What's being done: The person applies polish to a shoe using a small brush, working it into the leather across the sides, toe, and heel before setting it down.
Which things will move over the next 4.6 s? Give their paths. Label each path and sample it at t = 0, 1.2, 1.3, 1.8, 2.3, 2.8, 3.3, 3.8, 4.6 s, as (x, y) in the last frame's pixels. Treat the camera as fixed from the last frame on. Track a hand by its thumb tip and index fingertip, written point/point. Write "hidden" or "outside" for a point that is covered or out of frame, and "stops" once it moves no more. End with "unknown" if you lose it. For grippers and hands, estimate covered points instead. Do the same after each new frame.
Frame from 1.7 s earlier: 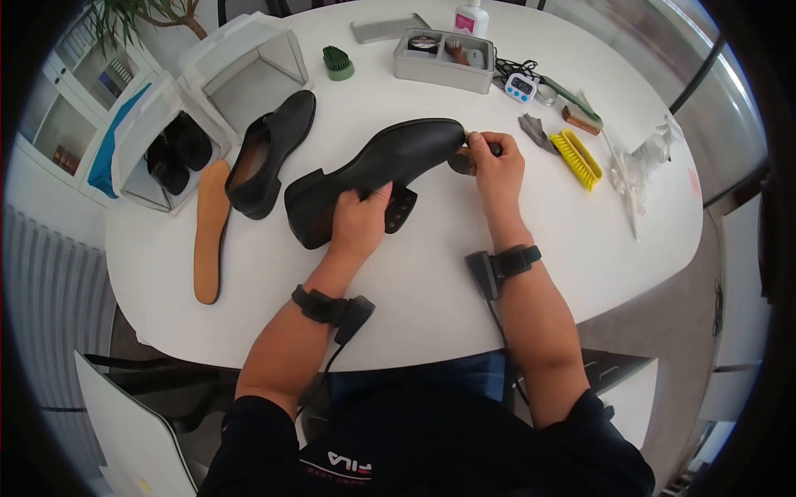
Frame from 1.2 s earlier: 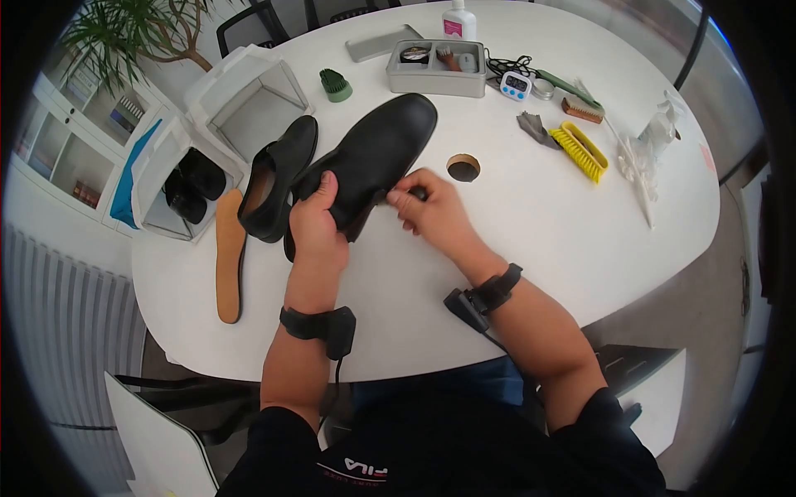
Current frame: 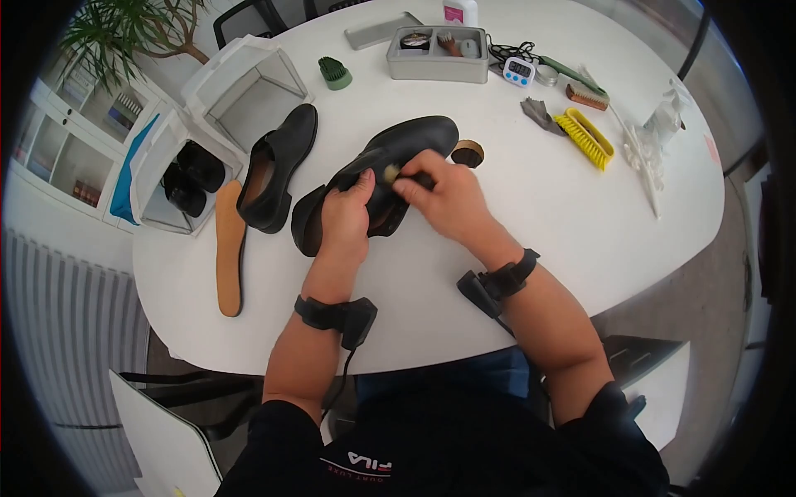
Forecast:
black leather shoe: (373, 171) (379, 181) (381, 188) (382, 177) (383, 171) (386, 191) (390, 207) (408, 181) (372, 168)
small black-handled polish brush: (408, 178) (453, 136) (430, 151) (419, 160) (424, 177) (463, 147) (444, 158) (325, 240) (453, 157)
left hand: (367, 166)/(376, 162) (398, 185)/(400, 185) (417, 208)/(409, 200) (375, 167)/(397, 163) (371, 165)/(394, 163) (427, 213)/(419, 214) (433, 218)/(437, 208) (438, 225)/(442, 217) (358, 163)/(360, 166)
right hand: (399, 186)/(410, 174) (443, 134)/(458, 131) (419, 152)/(431, 145) (407, 167)/(420, 157) (412, 188)/(421, 179) (441, 147)/(459, 144) (426, 156)/(442, 152) (323, 247)/(324, 233) (435, 154)/(446, 155)

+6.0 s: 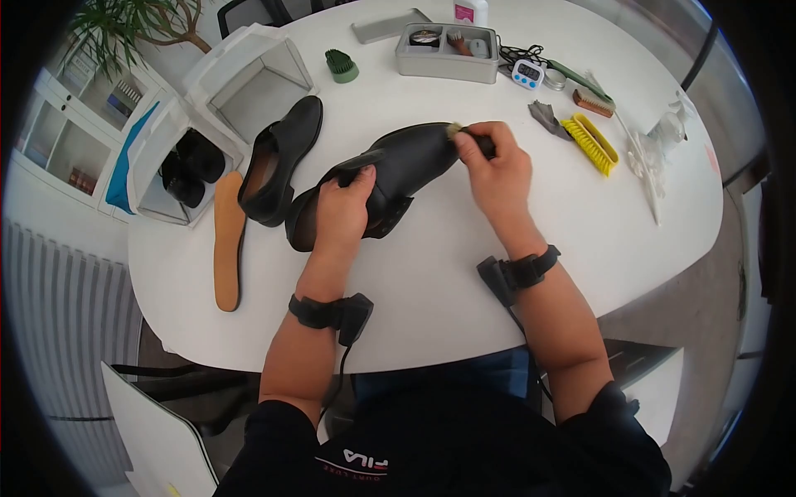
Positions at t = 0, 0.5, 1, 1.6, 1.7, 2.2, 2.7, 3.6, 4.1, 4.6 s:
black leather shoe: (381, 174) (382, 174) (386, 177) (388, 166) (390, 165) (387, 166) (385, 164) (379, 179) (380, 197) (381, 203)
small black-handled polish brush: (470, 138) (421, 183) (420, 177) (418, 175) (401, 197) (423, 180) (410, 187) (462, 145) (425, 168) (425, 170)
left hand: (368, 160)/(369, 162) (366, 153)/(383, 159) (378, 158)/(393, 163) (381, 162)/(404, 166) (378, 164)/(401, 167) (386, 166)/(402, 165) (373, 161)/(405, 164) (409, 195)/(409, 188) (419, 210)/(420, 186) (418, 211)/(426, 194)
right hand: (450, 142)/(463, 139) (412, 182)/(425, 174) (407, 181)/(418, 170) (410, 178)/(422, 169) (391, 198)/(403, 188) (406, 187)/(419, 172) (391, 192)/(405, 181) (453, 145)/(466, 141) (426, 165)/(433, 155) (416, 174)/(424, 161)

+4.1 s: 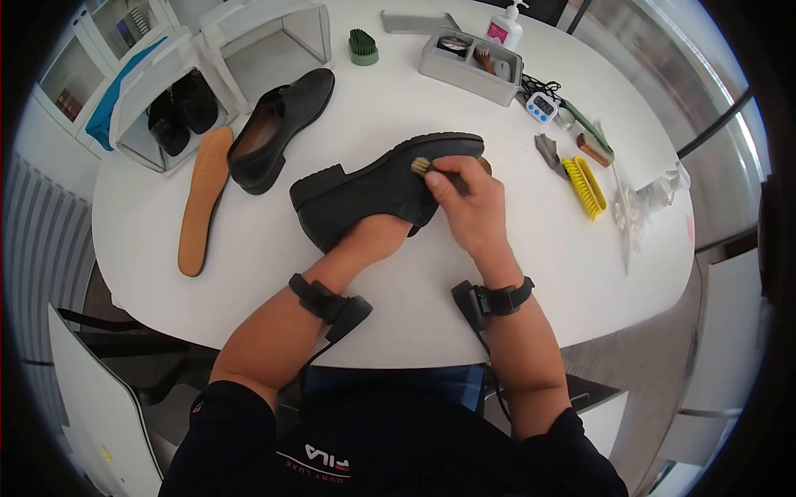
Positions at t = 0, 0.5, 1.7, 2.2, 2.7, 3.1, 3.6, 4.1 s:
black leather shoe: (378, 189) (379, 195) (386, 195) (394, 189) (391, 196) (385, 194) (376, 187) (368, 183)
small black-handled polish brush: (437, 173) (437, 175) (381, 215) (340, 225) (491, 159) (492, 159) (442, 190) (416, 211)
left hand: (414, 211)/(420, 187) (414, 213)/(426, 197) (382, 249)/(387, 239) (374, 251)/(375, 242) (417, 225)/(414, 219) (421, 217)/(417, 210) (410, 209)/(405, 202) (407, 213)/(406, 207)
right hand: (439, 170)/(447, 162) (428, 176)/(438, 165) (374, 215)/(382, 209) (337, 242)/(343, 225) (480, 149)/(490, 157) (483, 151)/(487, 159) (432, 191)/(443, 186) (406, 213)/(415, 201)

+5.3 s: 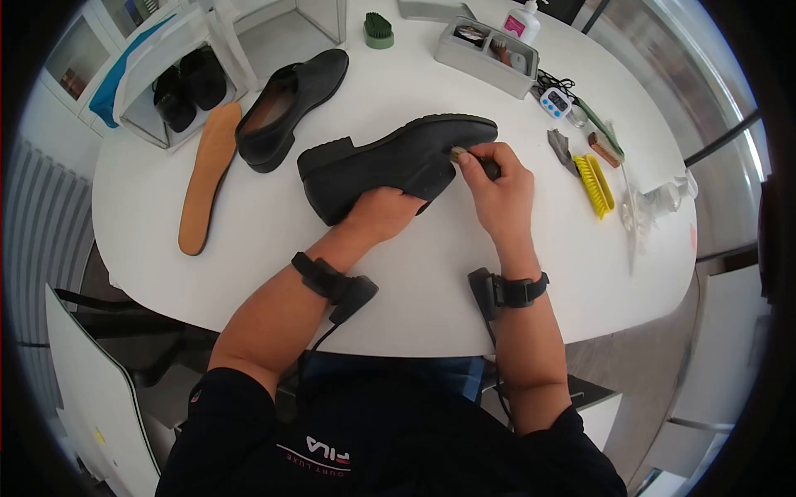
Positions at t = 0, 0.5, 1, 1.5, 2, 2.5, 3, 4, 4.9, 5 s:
black leather shoe: (391, 164) (397, 150) (402, 152) (407, 155) (408, 150) (405, 144) (400, 144) (400, 155) (407, 121) (408, 121)
small black-handled polish brush: (475, 160) (440, 167) (448, 161) (468, 166) (490, 159) (507, 152) (470, 149) (480, 147) (444, 169) (427, 174)
left hand: (435, 186)/(432, 170) (407, 139)/(419, 149) (405, 133)/(429, 150) (402, 127)/(424, 146) (405, 128)/(423, 149) (397, 129)/(411, 143) (403, 134)/(415, 148) (424, 159)/(430, 160) (388, 67)/(407, 89) (393, 62)/(412, 82)
right hand: (459, 159)/(471, 158) (424, 171)/(439, 163) (434, 162)/(449, 154) (456, 167)/(469, 164) (475, 159)/(487, 156) (496, 145)/(505, 148) (462, 150)/(477, 144) (468, 149)/(482, 143) (435, 161)/(438, 164) (417, 177)/(423, 175)

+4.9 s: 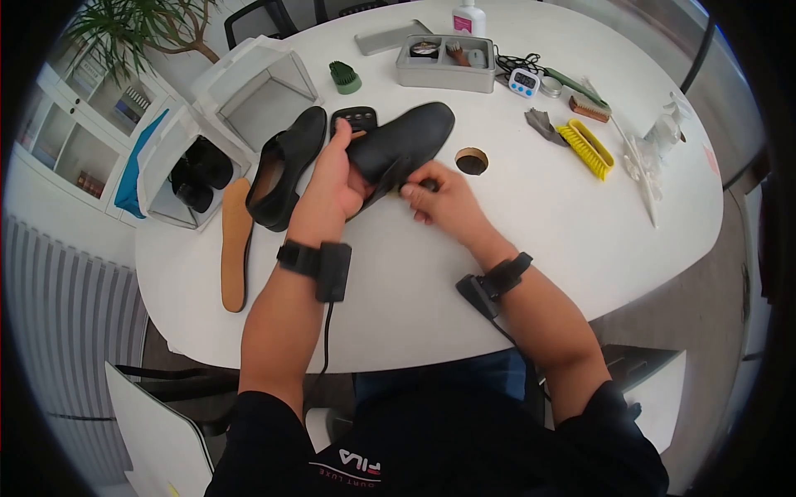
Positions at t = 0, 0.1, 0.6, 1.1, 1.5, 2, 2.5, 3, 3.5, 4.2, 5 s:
black leather shoe: (387, 152) (390, 152) (373, 135) (359, 125) stops
black leather shoe: (285, 168) (285, 168) (285, 168) (285, 158) (361, 157) (396, 186) (383, 169) (372, 166) (374, 171) (381, 163) (413, 185)
small black-handled polish brush: (420, 186) (407, 196) (436, 176) (437, 174) (502, 133) (457, 156) (514, 114) (562, 72) (550, 75) (521, 106) (471, 157)
left hand: (343, 116)/(369, 127) (349, 109)/(373, 119) (359, 155)/(343, 157) (291, 174)/(273, 181) (352, 200)/(331, 215) (421, 170)/(383, 192) (399, 164)/(386, 183) (403, 176)/(394, 166) (404, 187)/(400, 167) (405, 166)/(389, 186) (406, 156)/(419, 162)
right hand: (409, 182)/(415, 183) (397, 201)/(404, 198) (427, 173)/(434, 178) (429, 170)/(436, 176) (509, 125)/(508, 134) (453, 152)/(459, 157) (507, 109)/(514, 114) (559, 71)/(565, 73) (550, 76)/(556, 76) (529, 92)/(526, 106) (459, 157)/(467, 155)

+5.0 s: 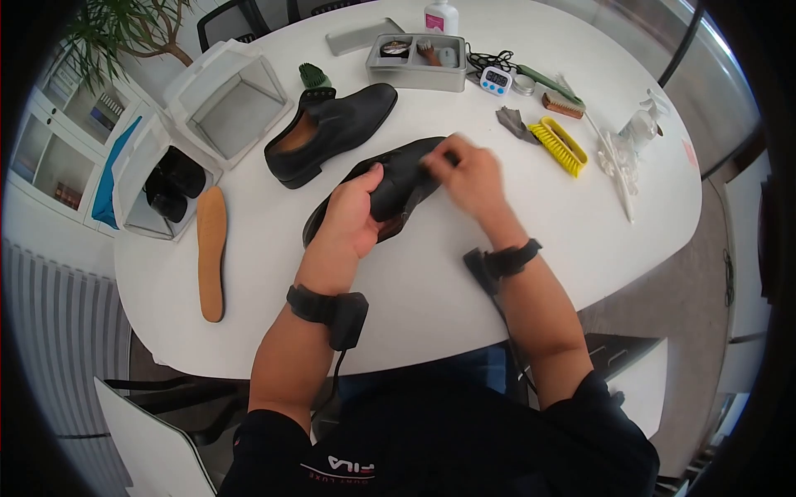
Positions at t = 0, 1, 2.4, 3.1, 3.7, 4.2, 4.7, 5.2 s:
black leather shoe: (383, 190) (369, 187) (357, 179) (354, 176) (367, 182) (367, 183) (365, 201) (357, 205)
small black-handled polish brush: (440, 160) (442, 150) (369, 210) (377, 219) (396, 180) (442, 148) (406, 177) (389, 189)
left hand: (374, 162)/(388, 167) (375, 174)/(388, 177) (345, 188)/(366, 172) (341, 175)/(361, 162) (362, 185)/(382, 167) (388, 194)/(391, 187) (408, 216)/(408, 204) (407, 214)/(404, 202)
right hand: (428, 160)/(437, 158) (418, 162)/(429, 159) (360, 219)/(368, 203) (375, 224)/(380, 214) (379, 187)/(389, 177) (436, 149)/(446, 143) (397, 179)/(406, 170) (377, 198)/(387, 186)

